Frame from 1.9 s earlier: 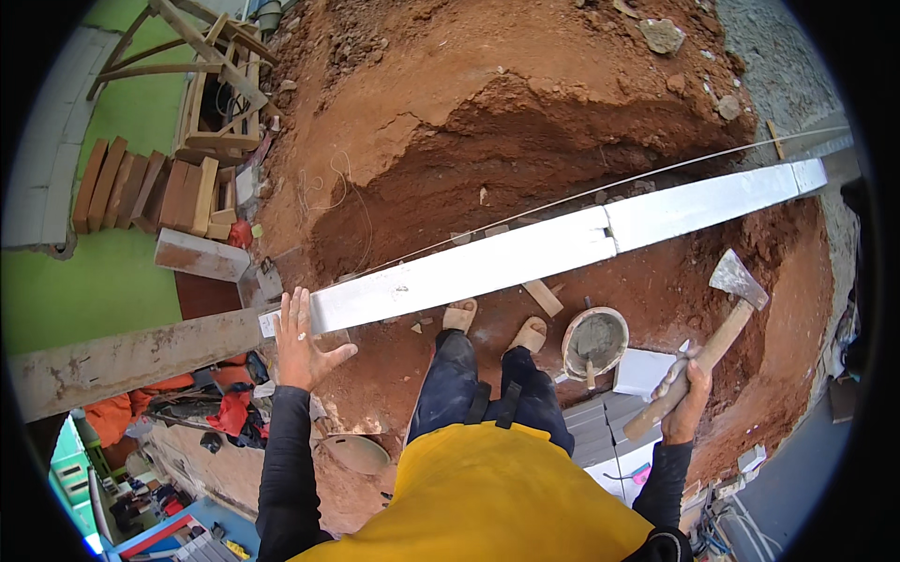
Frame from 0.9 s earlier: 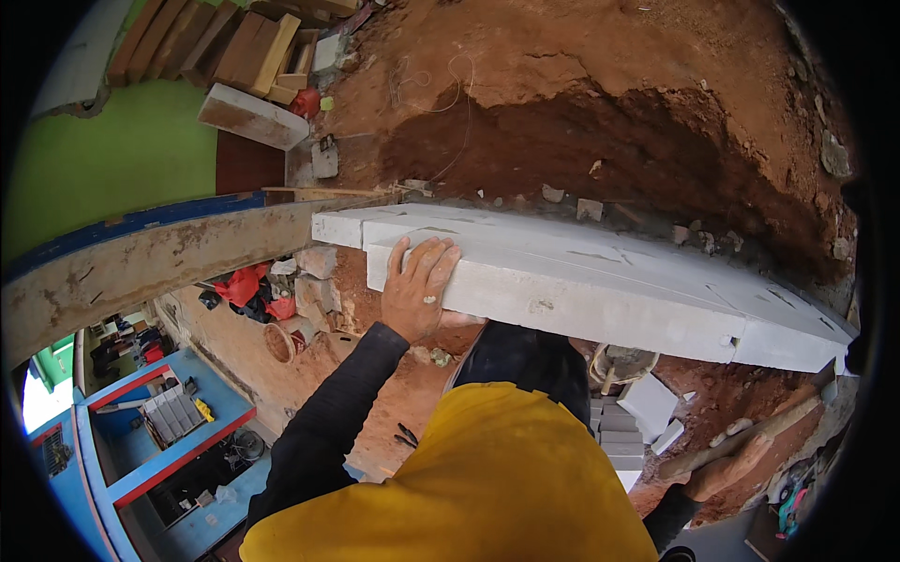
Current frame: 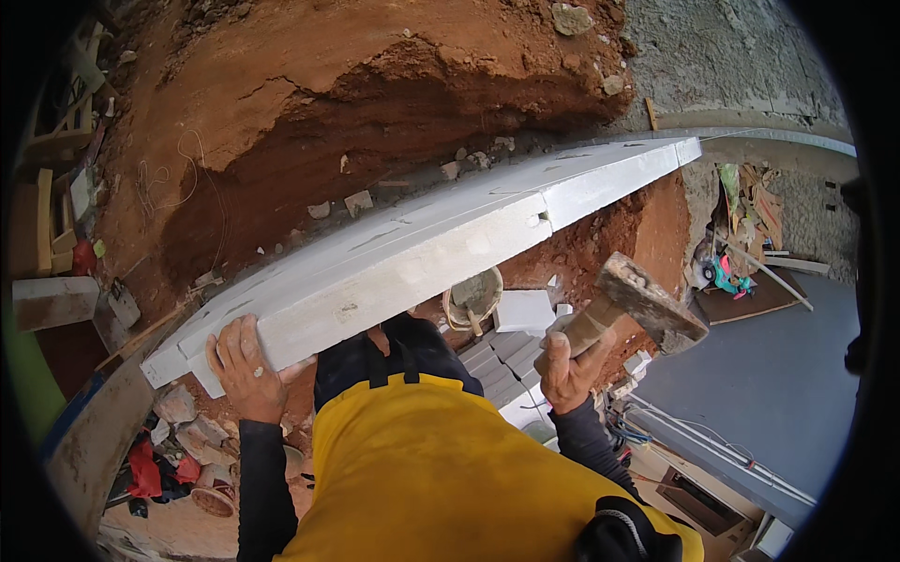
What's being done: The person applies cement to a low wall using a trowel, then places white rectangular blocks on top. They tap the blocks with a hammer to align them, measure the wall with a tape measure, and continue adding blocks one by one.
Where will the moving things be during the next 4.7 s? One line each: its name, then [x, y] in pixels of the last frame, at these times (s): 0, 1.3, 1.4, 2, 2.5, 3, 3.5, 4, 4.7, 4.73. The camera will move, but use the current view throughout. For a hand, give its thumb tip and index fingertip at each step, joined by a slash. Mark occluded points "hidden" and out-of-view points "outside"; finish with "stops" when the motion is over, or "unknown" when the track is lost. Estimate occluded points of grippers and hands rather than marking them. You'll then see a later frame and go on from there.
wooden-handled hatchet: [602, 315] [540, 318] [542, 323] [533, 331] [516, 317] [502, 328] [465, 323] [451, 315] [438, 301] [436, 302]
left hand: [311, 361]/[248, 317] [296, 372]/[270, 291] [295, 370]/[269, 293] [289, 354]/[282, 293] [292, 295]/[277, 241] [328, 341]/[317, 271] [307, 346]/[291, 284] [313, 347]/[293, 286] [329, 333]/[306, 286] [329, 332]/[305, 284]
right hand: [554, 337]/[580, 309] [520, 342]/[524, 341] [521, 344]/[522, 346] [513, 354]/[523, 354] [495, 343]/[505, 338] [486, 352]/[500, 340] [467, 346]/[480, 318] [453, 335]/[462, 305] [457, 330]/[462, 304] [455, 328]/[461, 303]

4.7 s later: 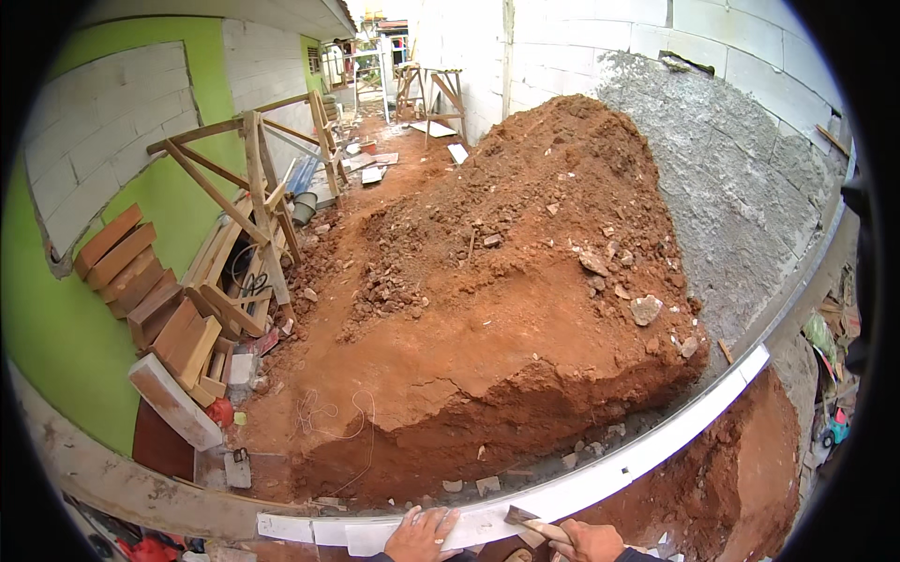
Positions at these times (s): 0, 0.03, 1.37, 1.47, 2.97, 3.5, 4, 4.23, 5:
wooden-handled hatchet: [546, 530] [544, 530] [524, 536] [504, 530] [550, 505] stops
left hand: [455, 551]/[451, 515] [455, 550]/[450, 514] [369, 534]/[347, 521] [370, 534]/[348, 521] [429, 551]/[433, 546] [456, 558]/outside outside outside outside
right hand: [557, 550]/[563, 534] [556, 549]/[563, 534] [519, 548]/[514, 524] [519, 546]/[516, 523] outside outside outside outside outside

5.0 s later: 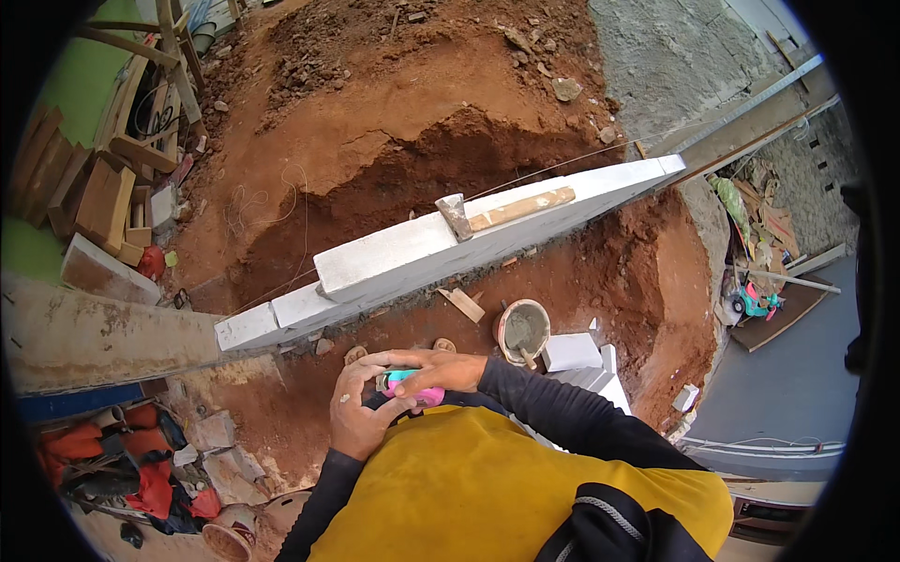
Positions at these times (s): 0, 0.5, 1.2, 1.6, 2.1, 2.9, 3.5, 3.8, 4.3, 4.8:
pink and teal tape measure: [411, 388] [375, 299] [394, 238] [393, 245] [406, 252] [419, 285] [494, 436] [553, 452] [566, 446] [591, 396]
left hand: [402, 392]/[376, 364] [318, 335]/[319, 338] [183, 343]/[191, 340] [183, 343]/[191, 339] [178, 346]/[186, 343] [166, 332]/[182, 327] [477, 371]/[473, 365] [556, 434]/[553, 423] [547, 435]/[530, 435] [576, 399]/[561, 403]
right hand: [394, 393]/[366, 363] [383, 328]/[380, 294] [428, 248]/[429, 240] [424, 253]/[426, 246] [423, 265]/[426, 255] [416, 290]/[417, 279] [478, 410]/[472, 406] [561, 423]/[550, 421] [596, 460]/[587, 460] [617, 419]/[610, 420]

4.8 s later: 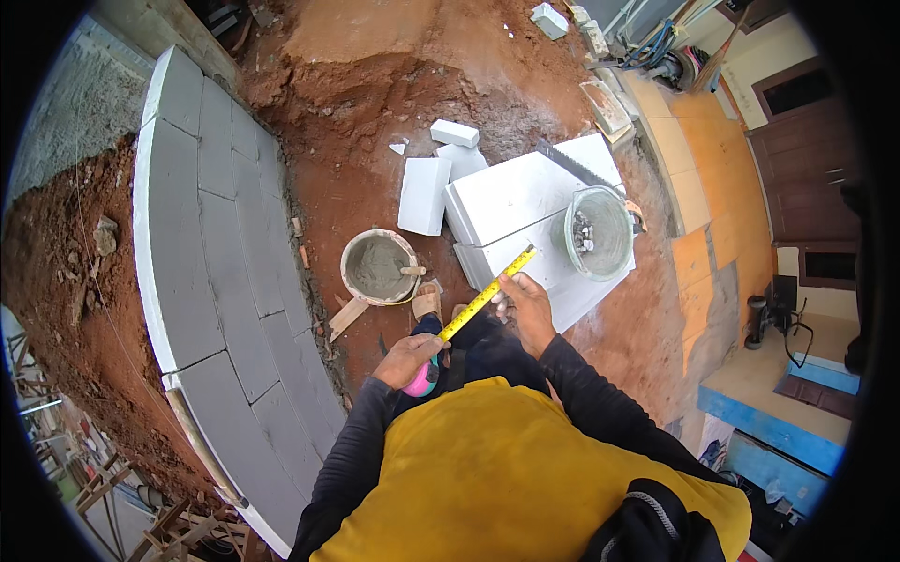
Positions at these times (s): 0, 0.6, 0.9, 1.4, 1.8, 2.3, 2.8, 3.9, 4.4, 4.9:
pink and teal tape measure: [422, 377] [511, 238] [530, 208] [528, 227] [528, 227] [528, 227] hidden hidden hidden hidden
short white concrete block: [423, 195] [423, 195] [423, 195] [422, 196] [383, 183] [293, 307] [327, 490] [330, 547] [329, 541] [334, 538]
left hand: [440, 341]/[444, 347] [461, 286]/[432, 269] [418, 368]/[395, 370] [450, 363]/[406, 372] [450, 366]/[428, 363] [337, 365]/[281, 354] [346, 535]/[333, 501] [340, 537]/[335, 522] [343, 541]/[341, 527] [350, 550]/[354, 532]
right hand: [502, 275]/[498, 286] [517, 219]/[515, 224] [526, 206]/[542, 194] [435, 172]/[452, 164] [398, 184]/[406, 159] [327, 252]/[310, 186] [314, 515]/[253, 457] outside [330, 559]/outside [336, 557]/outside

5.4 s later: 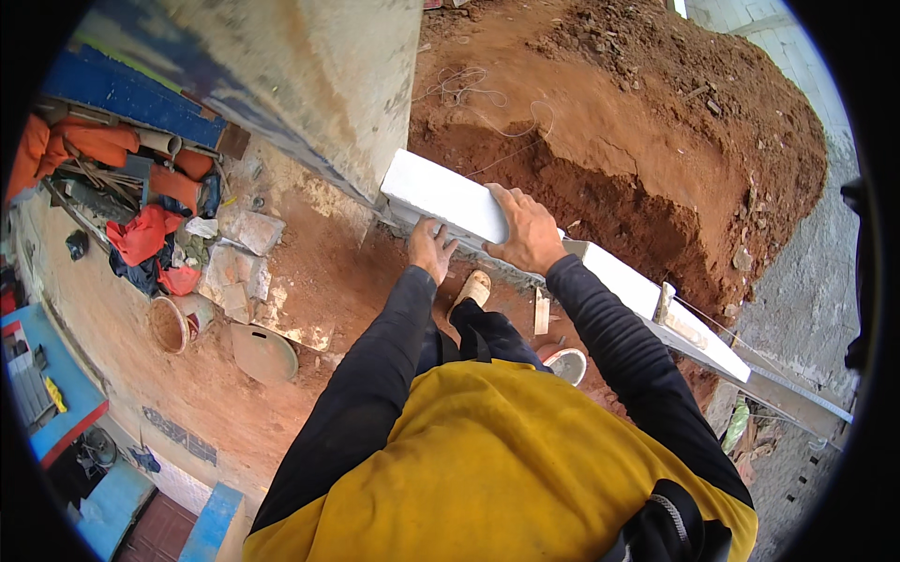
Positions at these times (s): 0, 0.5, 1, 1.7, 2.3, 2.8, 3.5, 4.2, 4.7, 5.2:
short white concrete block: [453, 202] [443, 219] [437, 225] [446, 244] [446, 244] [446, 244] [447, 229] [504, 199] [470, 211] [463, 212]
thin white guide string: [691, 252] [691, 252] [691, 252] [516, 117] [523, 120] [529, 119] [663, 82] stops
left hand: [431, 218]/[425, 216] [390, 244]/[378, 233] [273, 214]/[279, 205] [326, 216]/[331, 216] [330, 218]/[334, 220] [329, 215]/[335, 218] [324, 123]/[329, 134] outside [358, 240]/[352, 231] [405, 238]/[406, 215]
right hand: [491, 247]/[494, 184] [475, 253]/[481, 182] [469, 242]/[482, 188] [400, 176]/[400, 175] [414, 185]/[410, 184] [428, 186]/[417, 184] [434, 246]/[409, 168] [496, 210]/[497, 121] [454, 219]/[439, 150] [439, 222]/[429, 151]

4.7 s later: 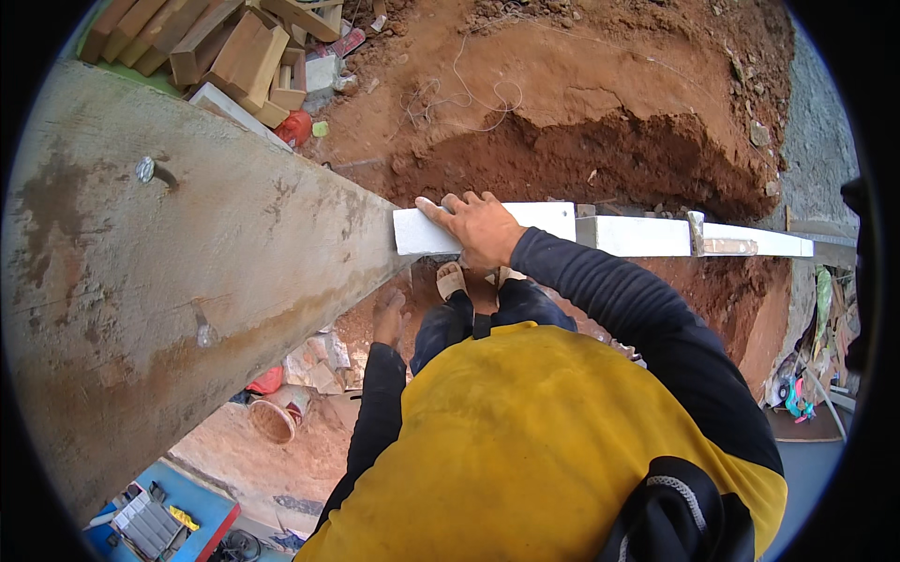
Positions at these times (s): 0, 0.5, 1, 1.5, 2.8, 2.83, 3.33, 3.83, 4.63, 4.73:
left hand: [400, 295]/[393, 287] [440, 273]/[433, 251] [411, 249]/[425, 244] [415, 250]/[431, 243] [402, 250]/[424, 248] [402, 251]/[424, 248] [402, 253]/[424, 250] [412, 252]/[429, 249] [429, 263]/[422, 250] [429, 264]/[422, 251]
right hand: [466, 252]/[422, 200] [456, 259]/[416, 204] [463, 259]/[415, 204] [476, 264]/[415, 212] [533, 263]/[506, 213] [533, 263]/[506, 214] [535, 262]/[507, 214] [547, 258]/[518, 208] [564, 261]/[529, 204] [567, 262]/[530, 201]

